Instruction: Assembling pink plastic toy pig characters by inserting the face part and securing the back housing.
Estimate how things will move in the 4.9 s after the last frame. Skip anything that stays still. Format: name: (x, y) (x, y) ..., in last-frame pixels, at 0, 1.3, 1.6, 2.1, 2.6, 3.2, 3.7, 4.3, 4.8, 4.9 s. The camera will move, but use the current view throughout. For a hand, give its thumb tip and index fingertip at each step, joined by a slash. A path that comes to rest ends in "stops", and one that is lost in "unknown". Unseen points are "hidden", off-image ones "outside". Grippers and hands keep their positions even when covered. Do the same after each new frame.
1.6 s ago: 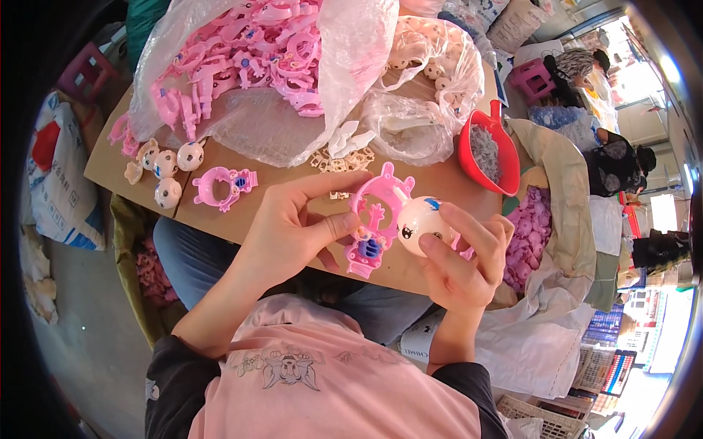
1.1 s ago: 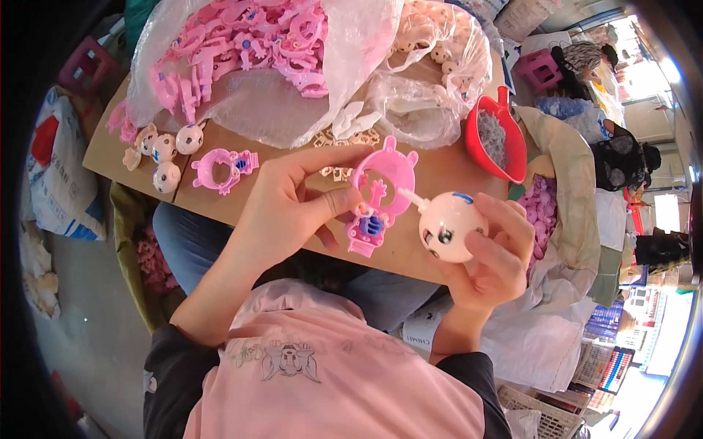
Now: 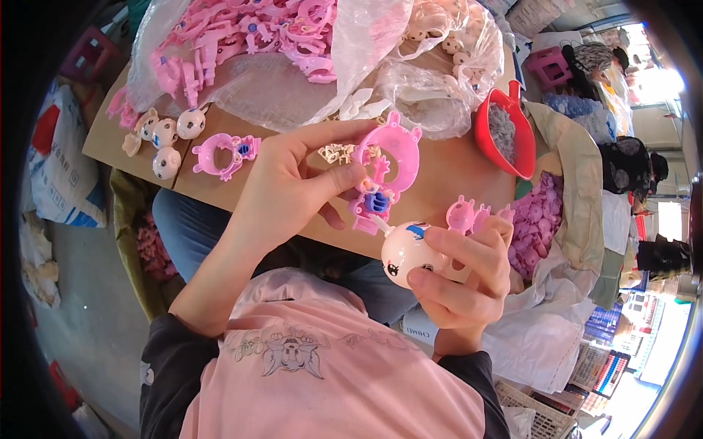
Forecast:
pink toy front housing with ring opening: (382, 173) (382, 182) (383, 186) (387, 184) (383, 177) (357, 171) (307, 176) (329, 190) (311, 176) (314, 177)
white ball with printed faces and stem: (414, 255) (488, 185) (471, 183) (474, 181) (472, 182) (486, 146) (428, 181) (384, 192) (398, 245) (389, 252)
left hand: (365, 169)/(367, 128) (362, 176)/(368, 131) (361, 181)/(366, 137) (367, 181)/(370, 133) (363, 176)/(368, 131) (332, 162)/(339, 128) (281, 173)/(291, 152) (304, 187)/(310, 136) (284, 177)/(304, 118) (287, 183)/(304, 122)
right hand: (410, 268)/(407, 281) (460, 221)/(530, 184) (439, 209)/(505, 176) (441, 204)/(505, 176) (471, 226)/(500, 150) (516, 162)/(495, 124) (439, 165)/(421, 162) (356, 165)/(354, 180) (374, 248)/(349, 217) (367, 253)/(341, 223)

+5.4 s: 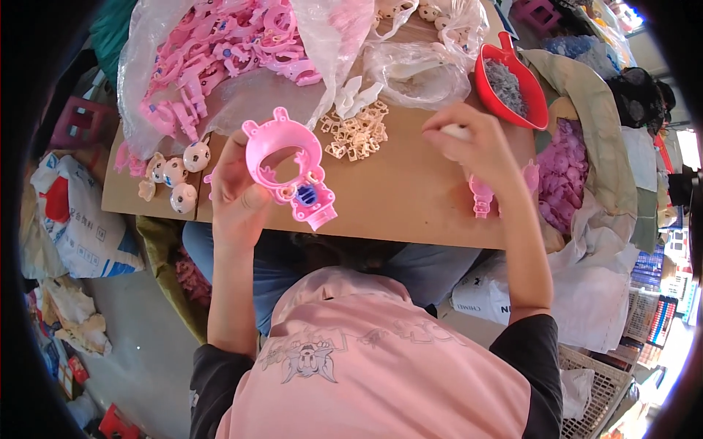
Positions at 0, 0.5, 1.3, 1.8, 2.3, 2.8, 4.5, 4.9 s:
pink toy front housing with ring opening: (291, 170) (291, 175) (332, 173) (331, 182) (322, 194) hidden (321, 185) (318, 187)
white ball with printed faces and stem: (456, 134) (414, 133) (387, 159) (372, 154) hidden hidden (326, 137) (322, 146)
small beige plastic clip: hidden (385, 134) hidden hidden (328, 197) hidden (329, 206) (328, 209)
left hand: (260, 194)/(263, 127) (262, 195)/(266, 134) (322, 183)/(322, 134) (322, 185)/(322, 138) (301, 181)/(318, 141) (296, 193)/(307, 145) (286, 185)/(302, 123) (283, 186)/(300, 127)
right hand: (428, 144)/(427, 133) (398, 140)/(402, 135) (374, 189)/(371, 180) (378, 200)/(368, 185) (366, 204)/(370, 196) (362, 222)/(364, 219) (327, 172)/(332, 74) (326, 185)/(328, 76)

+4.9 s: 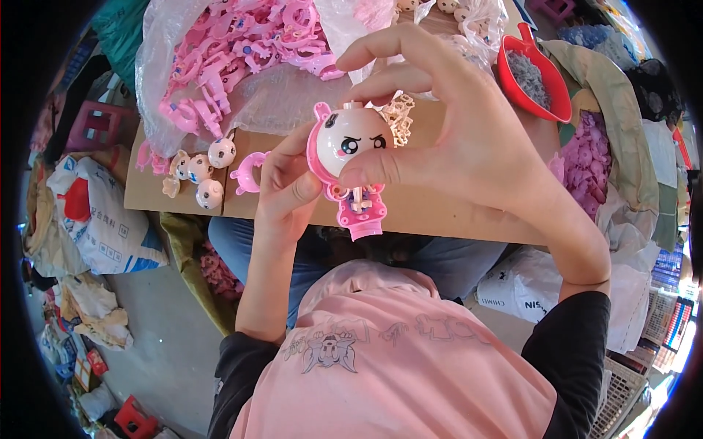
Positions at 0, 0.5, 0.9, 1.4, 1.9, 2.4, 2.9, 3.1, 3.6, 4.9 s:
pink toy front housing with ring opening: (349, 181) (349, 181) (348, 182) (346, 175) (366, 187) (389, 194) (392, 191) (398, 190) (392, 202) (414, 202)
white ball with printed faces and stem: (355, 140) (355, 146) (354, 146) (347, 150) (373, 176) (403, 195) (401, 187) (408, 186) (391, 188) (411, 169)
pink toy back housing: hidden hidden hidden hidden (518, 177) (518, 177) (518, 177) (518, 177) (518, 177) (484, 137)
small beige plastic clip: (359, 203) (361, 205) (363, 207) (364, 206) hidden hidden hidden hidden (399, 235) (423, 224)
right hand: (359, 179)/(358, 70) (368, 178)/(351, 84) (369, 177)/(344, 82) (376, 190)/(375, 93) (395, 207)/(400, 150) (397, 227)/(397, 180) (420, 218)/(441, 172) (407, 228)/(429, 186) (511, 184)/(524, 137) (526, 139)/(492, 72)

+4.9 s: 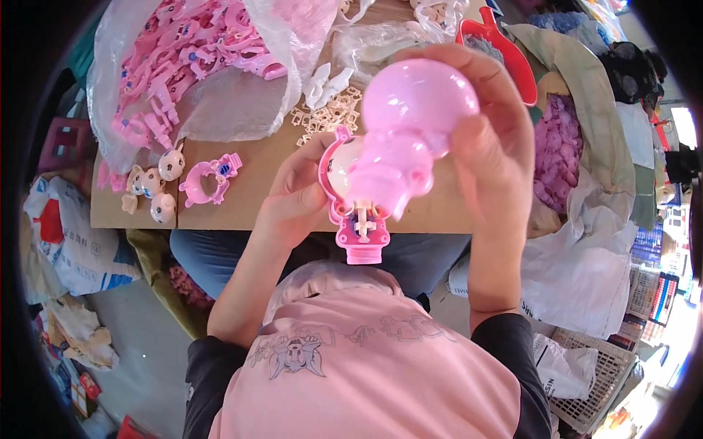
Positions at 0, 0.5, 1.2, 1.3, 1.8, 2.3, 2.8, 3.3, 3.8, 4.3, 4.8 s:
pink toy front housing with ring opening: (351, 203) (351, 180) (371, 153) (373, 152) (365, 148) (352, 141) (321, 156) (325, 166) (335, 174) (293, 191) (244, 198)
pink toy back housing: (411, 126) (372, 118) (396, 113) (396, 114) (395, 123) (379, 121) (351, 141) (361, 153) (371, 165) (307, 184) (250, 190)
small beige plastic clip: (364, 225) (361, 176) hidden hidden hidden hidden hidden hidden hidden hidden hidden
left hand: (314, 188)/(350, 138) (301, 152)/(357, 121) (328, 113)/(371, 106) (334, 110)/(372, 102) (347, 139)/(356, 102) (359, 158)/(333, 93) (343, 204)/(307, 108) (349, 217)/(313, 114) (362, 220)/(333, 122) (324, 204)/(288, 159) (259, 194)/(225, 162)
right hand: (458, 124)/(428, 53) (420, 120)/(402, 70) (443, 124)/(411, 65) (444, 126)/(414, 65) (429, 150)/(421, 81) (404, 152)/(406, 88) (369, 190)/(385, 130) (372, 208)/(391, 153) (382, 215)/(391, 159) (324, 213)/(314, 183) (318, 100)/(315, 89)

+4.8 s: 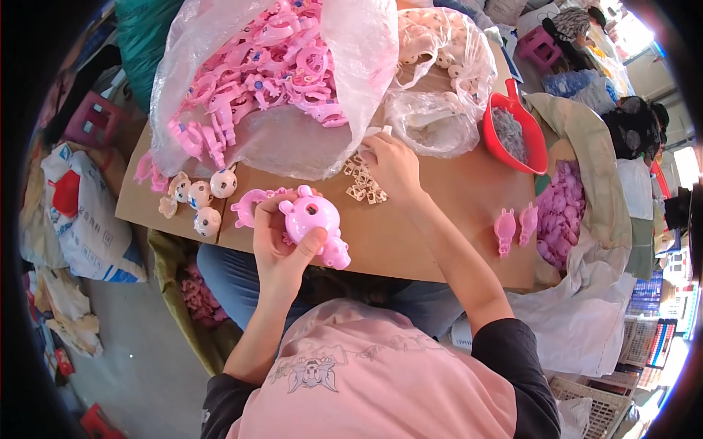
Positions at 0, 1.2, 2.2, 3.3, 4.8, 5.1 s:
pink toy front housing with ring opening: (305, 230) (384, 244) (392, 225) (403, 217) (396, 212) (400, 213)
pink toy back housing: (316, 225) (396, 253) (400, 233) (417, 222) (403, 224) (409, 222)
left hand: (322, 230)/(290, 195) (404, 288)/(388, 223) (394, 256)/(383, 208) (406, 252)/(403, 188) (401, 248)/(386, 193) (398, 239)/(389, 189)
right hand: (366, 153)/(365, 142) (414, 292)/(403, 208) (402, 266)/(407, 200) (432, 241)/(422, 188) (417, 247)/(414, 184) (423, 245)/(415, 185)

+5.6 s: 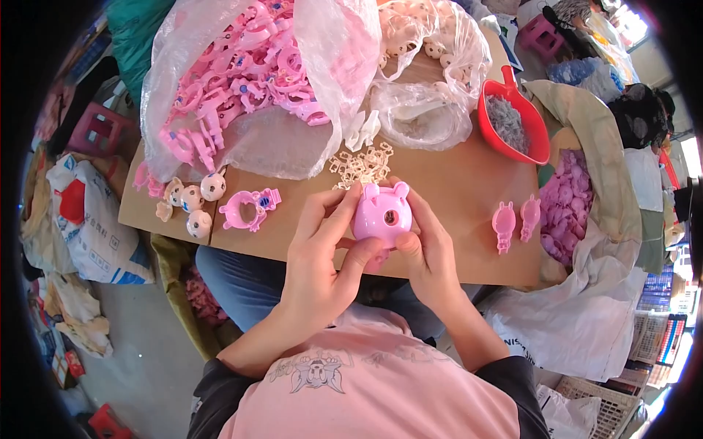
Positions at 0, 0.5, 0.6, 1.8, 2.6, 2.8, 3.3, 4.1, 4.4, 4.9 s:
pink toy front housing with ring opening: (373, 214) (373, 214) (373, 214) (370, 242) (369, 241) (373, 246) (374, 249) (369, 240) (351, 243) (366, 280)
pink toy back housing: (384, 218) (384, 217) (384, 217) (392, 240) (394, 236) (396, 241) (398, 247) (388, 238) (373, 242) (384, 281)
left hand: (372, 238)/(361, 185) (370, 239)/(359, 188) (373, 240)/(362, 191) (354, 244)/(375, 196) (370, 250)/(378, 203) (377, 259)/(381, 207) (376, 271)/(387, 207) (392, 292)/(391, 208) (378, 281)/(377, 205) (382, 299)/(389, 250)
right hand: (393, 238)/(397, 188) (391, 234)/(404, 179) (393, 235)/(404, 183) (426, 229)/(400, 192) (393, 265)/(400, 198) (394, 266)/(395, 206) (393, 267)/(400, 216) (398, 261)/(392, 225) (387, 284)/(389, 221) (379, 280)/(376, 260)

